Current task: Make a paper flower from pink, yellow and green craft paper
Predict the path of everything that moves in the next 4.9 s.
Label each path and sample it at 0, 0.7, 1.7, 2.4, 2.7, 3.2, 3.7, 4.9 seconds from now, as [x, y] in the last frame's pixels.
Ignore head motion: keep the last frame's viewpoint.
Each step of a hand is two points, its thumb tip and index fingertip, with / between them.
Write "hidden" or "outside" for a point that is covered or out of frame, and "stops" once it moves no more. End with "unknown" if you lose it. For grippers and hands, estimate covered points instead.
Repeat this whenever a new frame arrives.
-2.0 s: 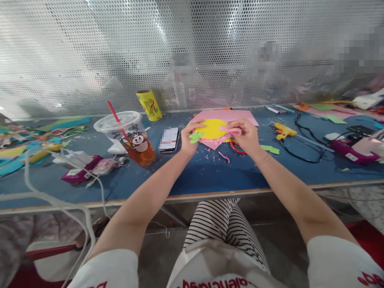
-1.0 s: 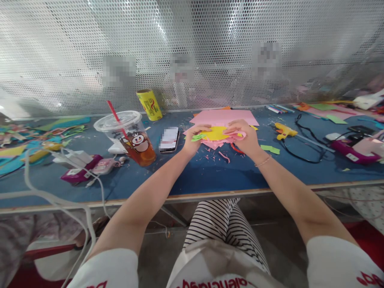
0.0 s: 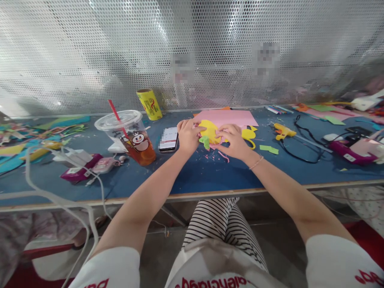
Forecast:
pink and yellow paper flower: [209, 132] [208, 130] [209, 131] [208, 130] [205, 120] [204, 137] [196, 119] [207, 140]
left hand: [201, 132]/[205, 131] [197, 133]/[204, 130] [197, 133]/[202, 129] [202, 132]/[203, 130] [205, 128]/[200, 128] [200, 139]/[198, 136] [192, 125]/[188, 122] [198, 140]/[197, 133]
right hand: [215, 146]/[216, 139] [219, 140]/[219, 141] [222, 143]/[219, 132] [238, 126]/[231, 123] [251, 129]/[248, 124] [236, 138]/[233, 135] [227, 141]/[222, 137] [239, 126]/[241, 121]

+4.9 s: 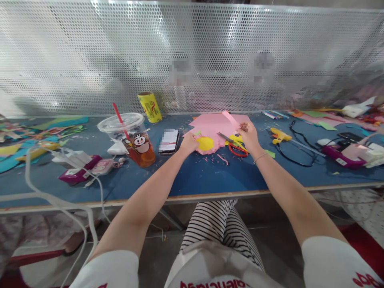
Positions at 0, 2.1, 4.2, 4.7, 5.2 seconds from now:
pink paper strip: [232, 120] [201, 128] [198, 128] stops
yellow hot glue gun: [278, 135] hidden hidden [235, 128] [234, 129]
left hand: [197, 143]/[196, 136] [205, 135]/[204, 134] [200, 130]/[200, 132] stops

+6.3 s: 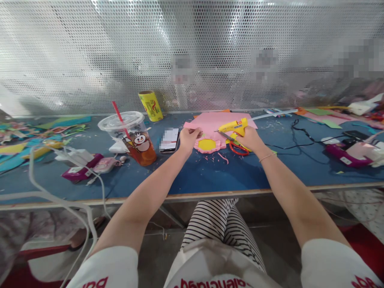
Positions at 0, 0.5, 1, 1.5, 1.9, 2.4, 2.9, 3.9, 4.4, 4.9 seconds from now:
pink paper strip: [199, 127] [198, 127] [201, 128] [211, 134] [212, 131] [216, 134] [216, 136] stops
yellow hot glue gun: [235, 126] [250, 119] [267, 131] [272, 135] stops
left hand: [202, 128]/[201, 130] [201, 128]/[201, 130] [207, 130]/[204, 131] [216, 141]/[215, 141] [214, 135]/[212, 135] [215, 136]/[213, 135] [215, 137]/[216, 138] [215, 137]/[217, 136] [218, 138]/[218, 138] [217, 139]/[218, 139]
right hand: [234, 135]/[234, 131] [246, 128]/[250, 123] [258, 130]/[268, 119] [218, 142]/[217, 143] [217, 141]/[220, 143] [218, 138]/[220, 142] [217, 137]/[223, 144] [218, 136]/[224, 145] [218, 136]/[223, 145] [218, 136]/[221, 134]

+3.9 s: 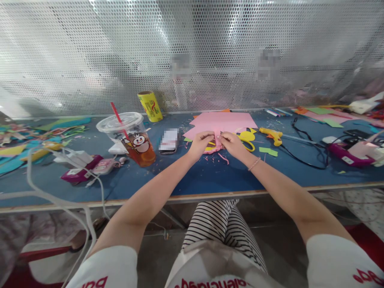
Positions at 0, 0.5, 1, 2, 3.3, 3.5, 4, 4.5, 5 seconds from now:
right hand: [218, 137]/[224, 145] [218, 136]/[224, 145] [218, 136]/[221, 134] [220, 137]/[223, 137] stops

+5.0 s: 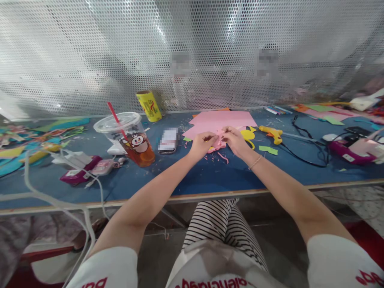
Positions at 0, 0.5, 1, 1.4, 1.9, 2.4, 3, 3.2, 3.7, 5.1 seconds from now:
pink paper strip: [220, 135] [220, 135] [214, 132] [209, 130] [205, 129] [207, 129] [207, 134] [208, 133] [209, 133] [205, 128]
yellow hot glue gun: [273, 133] [273, 133] [273, 133] [273, 133] [271, 134] [269, 135] [248, 116] [240, 118] [236, 120] [265, 127]
left hand: [218, 137]/[219, 140] [219, 137]/[219, 139] [215, 133]/[214, 136] [209, 129]/[208, 132] [203, 128]/[206, 131] [207, 130]/[207, 132] [211, 134]/[210, 136] [212, 134]/[210, 137] [213, 135]/[210, 137] [210, 132]/[206, 134]
right hand: [222, 135]/[225, 134] [220, 137]/[222, 135] [229, 129]/[228, 127] [225, 129]/[229, 133] unknown

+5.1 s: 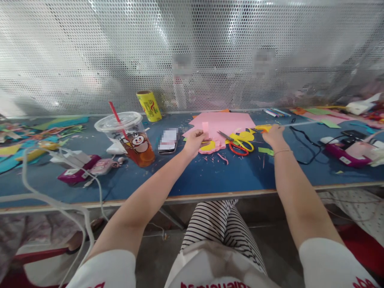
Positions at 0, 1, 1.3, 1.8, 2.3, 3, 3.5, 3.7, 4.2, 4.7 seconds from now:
pink and yellow paper flower: [208, 146] [208, 146] [207, 145] [208, 143] [206, 137] [210, 138] [210, 137] stops
pink paper strip: [205, 129] [212, 132] [225, 127] [226, 128] [232, 129] [226, 136] stops
yellow hot glue gun: [265, 129] [271, 133] stops
left hand: [211, 133]/[206, 135] [215, 138]/[212, 138] [205, 139]/[201, 133] [200, 140]/[200, 132] [201, 130]/[198, 129] [205, 131]/[202, 129] [204, 130]/[201, 129] stops
right hand: [264, 133]/[272, 127] [215, 140]/[217, 139] [226, 132]/[228, 133] [228, 133]/[230, 133] [233, 131]/[234, 130] [223, 141]/[224, 137] [224, 140]/[223, 136] [224, 138]/[225, 135] [224, 135]/[227, 133] [225, 132]/[228, 132]

